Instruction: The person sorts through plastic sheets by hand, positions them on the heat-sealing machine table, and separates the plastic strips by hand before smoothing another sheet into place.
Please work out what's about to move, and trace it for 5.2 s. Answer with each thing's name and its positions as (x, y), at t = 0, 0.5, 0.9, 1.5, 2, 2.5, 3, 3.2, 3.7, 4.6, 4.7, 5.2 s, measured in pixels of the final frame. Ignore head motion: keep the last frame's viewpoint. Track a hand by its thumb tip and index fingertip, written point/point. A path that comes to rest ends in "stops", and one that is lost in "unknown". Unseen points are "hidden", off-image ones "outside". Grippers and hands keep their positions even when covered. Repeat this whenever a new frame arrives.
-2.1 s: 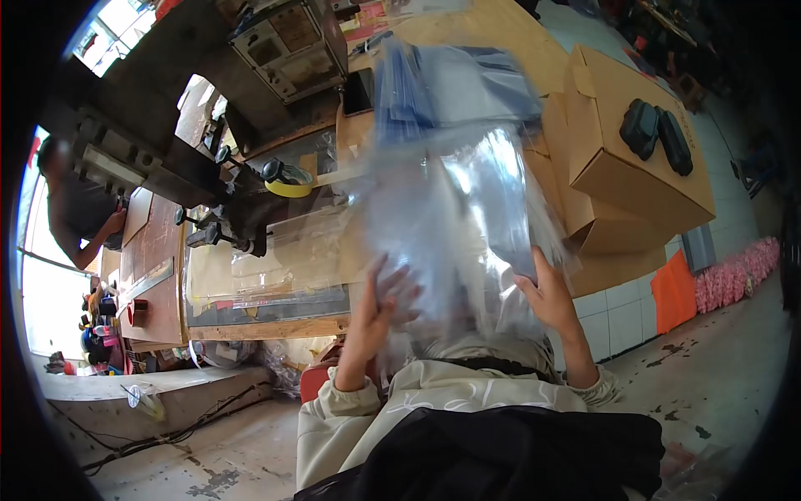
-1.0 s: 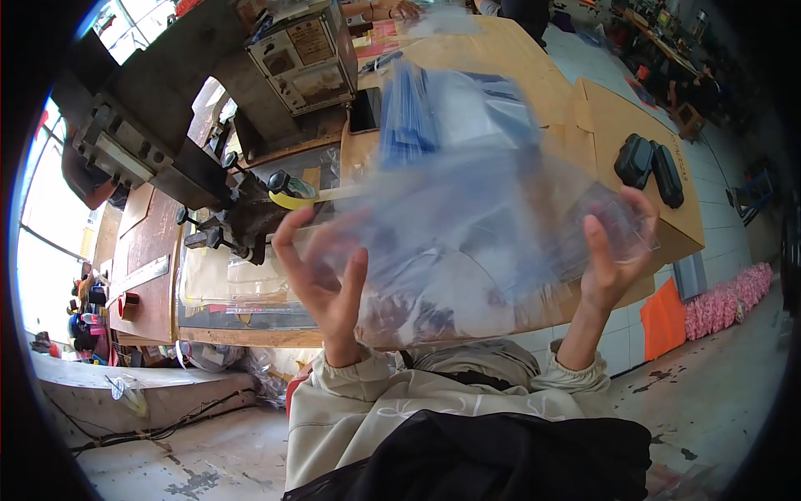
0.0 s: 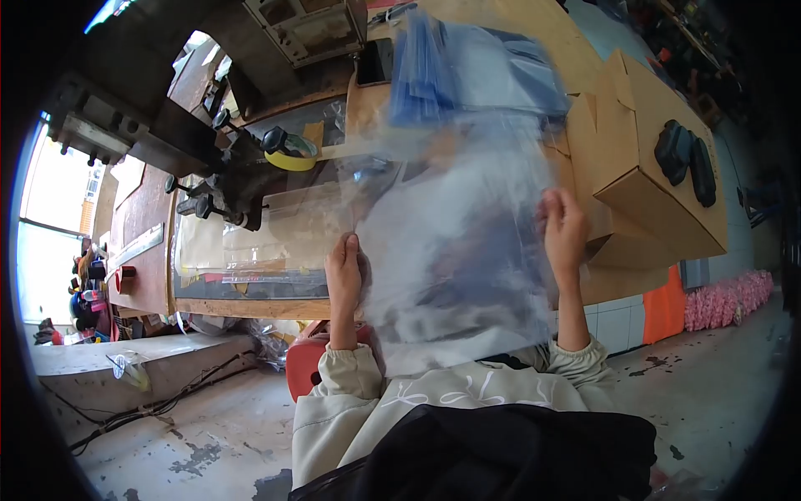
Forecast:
bunch of bluish clear plastic sheets: (453, 250) (464, 238) (453, 246) (452, 251) (491, 195) (393, 122) (482, 59) (495, 52) (507, 73) stops
stack of clear plastic sheets: (470, 225) (470, 225) (470, 225) (470, 225) (470, 225) (470, 225) (470, 225) (470, 225) (470, 225) (453, 224) stops
left hand: (351, 236)/(360, 240) (367, 209)/(370, 212) (343, 213)/(367, 205) (387, 266)/(388, 229) (387, 291)/(359, 258) (263, 216)/(265, 182) unknown
right hand: (550, 193)/(545, 195) (670, 193)/(661, 179) (555, 166)/(547, 162) (518, 248)/(526, 231) (567, 225)/(610, 200) (521, 81)/(512, 64) unknown

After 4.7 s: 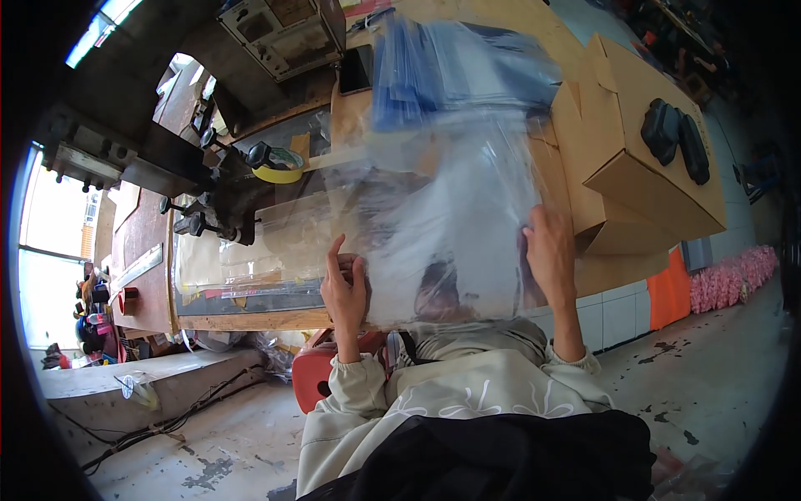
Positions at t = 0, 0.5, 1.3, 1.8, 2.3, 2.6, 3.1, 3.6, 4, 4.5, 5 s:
stack of clear plastic sheets: (444, 225) (443, 226) (445, 225) (439, 226) (438, 229) (439, 230) (436, 239) (439, 248) (443, 250) (407, 247) (428, 253)
left hand: (358, 260)/(342, 237) (354, 260)/(341, 238) (349, 258)/(341, 237) (348, 258)/(342, 238) (355, 258)/(344, 242) (357, 257)/(351, 252) (359, 286)/(362, 287) (346, 277)/(350, 265) (349, 277)/(348, 262) (305, 277)/(340, 257) (335, 271)/(338, 258)
right hand: (525, 232)/(531, 219) (532, 194)/(536, 184) (541, 212)/(550, 203) (496, 252)/(495, 226) (524, 235)/(528, 227) (522, 223)/(530, 213) (520, 241)/(529, 233) (512, 259)/(518, 253) (537, 244)/(542, 238) (518, 290)/(516, 272) (505, 260)/(513, 246)

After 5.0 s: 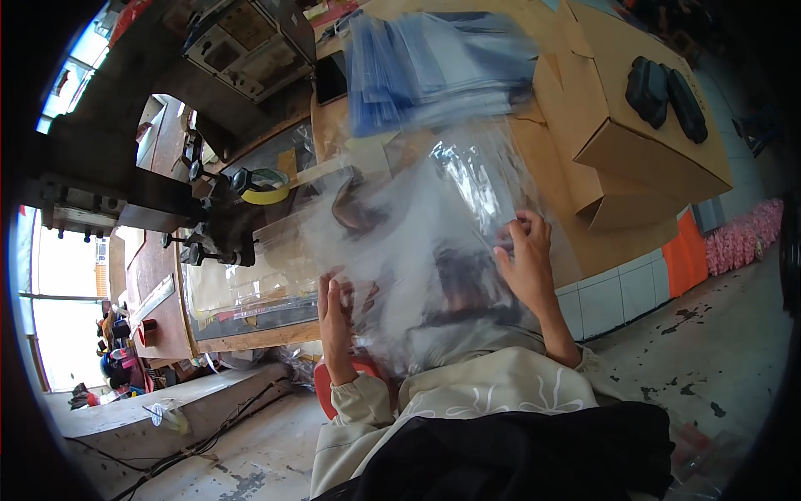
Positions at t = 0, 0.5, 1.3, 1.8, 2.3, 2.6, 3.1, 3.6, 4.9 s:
stack of clear plastic sheets: (425, 250) (425, 253) (425, 255) (429, 264) (421, 249) (346, 287) (453, 246) (427, 242) (450, 251)
left hand: (332, 281)/(336, 268) (340, 280)/(340, 270) (299, 292)/(330, 276) (355, 311)/(333, 286) (380, 298)/(357, 269) (374, 307)/(347, 273) (390, 306)/(376, 280) (378, 304)/(369, 283) (373, 300)/(357, 279)
right hand: (502, 250)/(508, 234) (496, 240)/(494, 231) (517, 265)/(522, 250) (516, 269)/(525, 251) (477, 287)/(467, 268) (495, 376)/(469, 320) (540, 233)/(544, 216) (471, 305)/(461, 293) (512, 243)/(516, 218)

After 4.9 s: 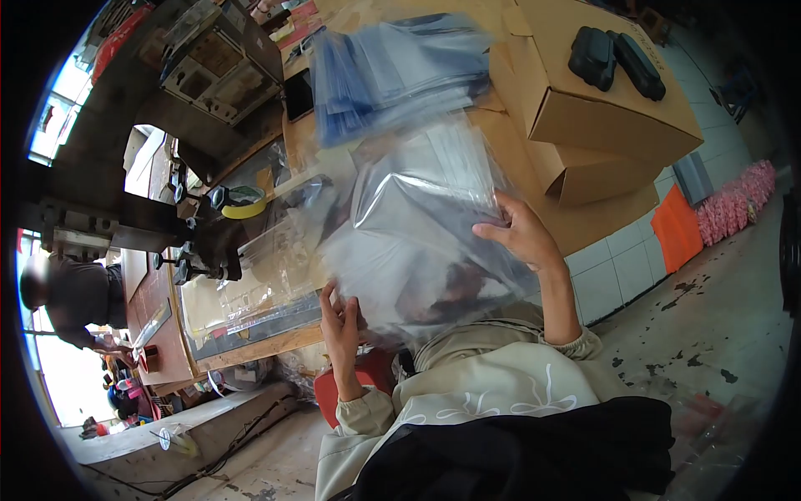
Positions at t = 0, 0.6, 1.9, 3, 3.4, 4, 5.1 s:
stack of clear plastic sheets: (419, 244) (417, 242) (431, 242) (421, 238) (331, 271) (417, 239) (292, 317)
left hand: (353, 300)/(336, 282) (348, 299)/(333, 281) (353, 290)/(331, 257) (367, 295)/(342, 269) (352, 295)/(331, 270) (342, 294)/(340, 274) (335, 300)/(328, 279)
right hand: (478, 229)/(481, 204) (466, 257)/(453, 231) (502, 276)/(505, 250) (498, 241)/(495, 230) (415, 348)/(403, 331) (490, 201)/(495, 187) (427, 354)/(401, 315)

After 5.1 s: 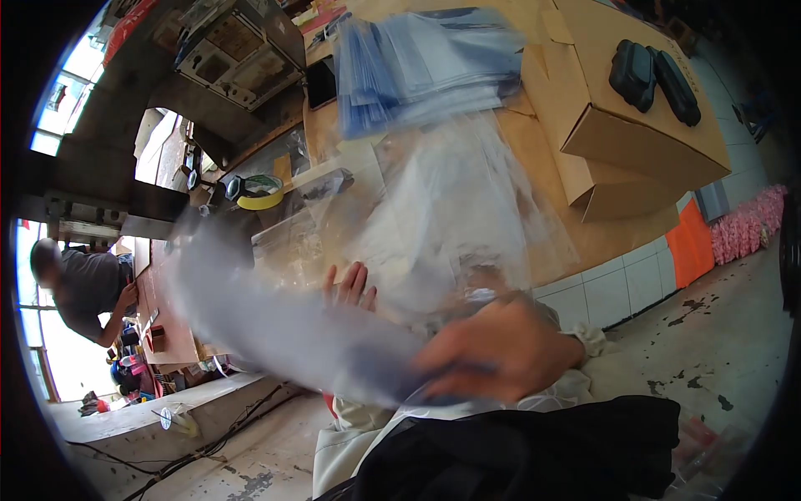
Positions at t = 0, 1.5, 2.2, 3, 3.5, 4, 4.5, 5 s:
stack of clear plastic sheets: (307, 319) (430, 257) (372, 271) (452, 250) (423, 254) (352, 229) (436, 225) (428, 232)
left hand: (350, 298)/(343, 276) (369, 296)/(350, 273) (366, 299)/(350, 275) (375, 284)/(352, 264) (350, 285)/(335, 271) (308, 313)/(300, 296) (366, 291)/(351, 267) (360, 291)/(350, 270)
right hand: (447, 376)/(425, 338) (502, 230)/(495, 213) (439, 344)/(422, 334) (523, 257)/(537, 222) (472, 307)/(466, 259) (444, 249)/(438, 210) (490, 191)/(495, 166) (480, 204)/(479, 179)

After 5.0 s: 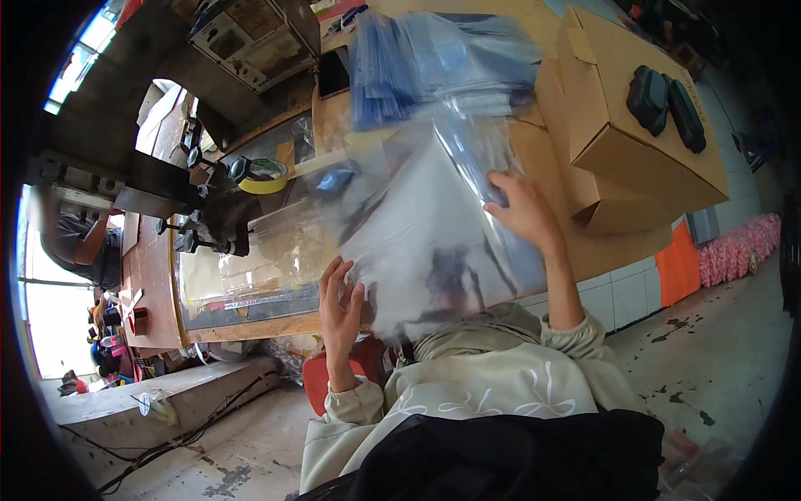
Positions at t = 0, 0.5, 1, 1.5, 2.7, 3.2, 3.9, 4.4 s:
stack of clear plastic sheets: (432, 232) (261, 286) (432, 233) (439, 229) (468, 231) (473, 229) (458, 225) (458, 225)
thin transparent plastic film: hidden hidden hidden hidden (286, 247) (283, 278) (305, 290) (263, 331)
left hand: (359, 285)/(351, 263) (314, 315)/(308, 278) (361, 281)/(349, 262) (340, 280)/(334, 261) (206, 346)/(217, 336) (203, 367)/(213, 358) (251, 348)/(260, 338) (235, 445)/(233, 437)
right hand: (487, 208)/(488, 183) (433, 378)/(413, 342) (498, 216)/(518, 189) (504, 203)/(515, 185) (533, 205)/(543, 171) (467, 223)/(469, 174) (325, 218)/(332, 185) (304, 233)/(313, 236)

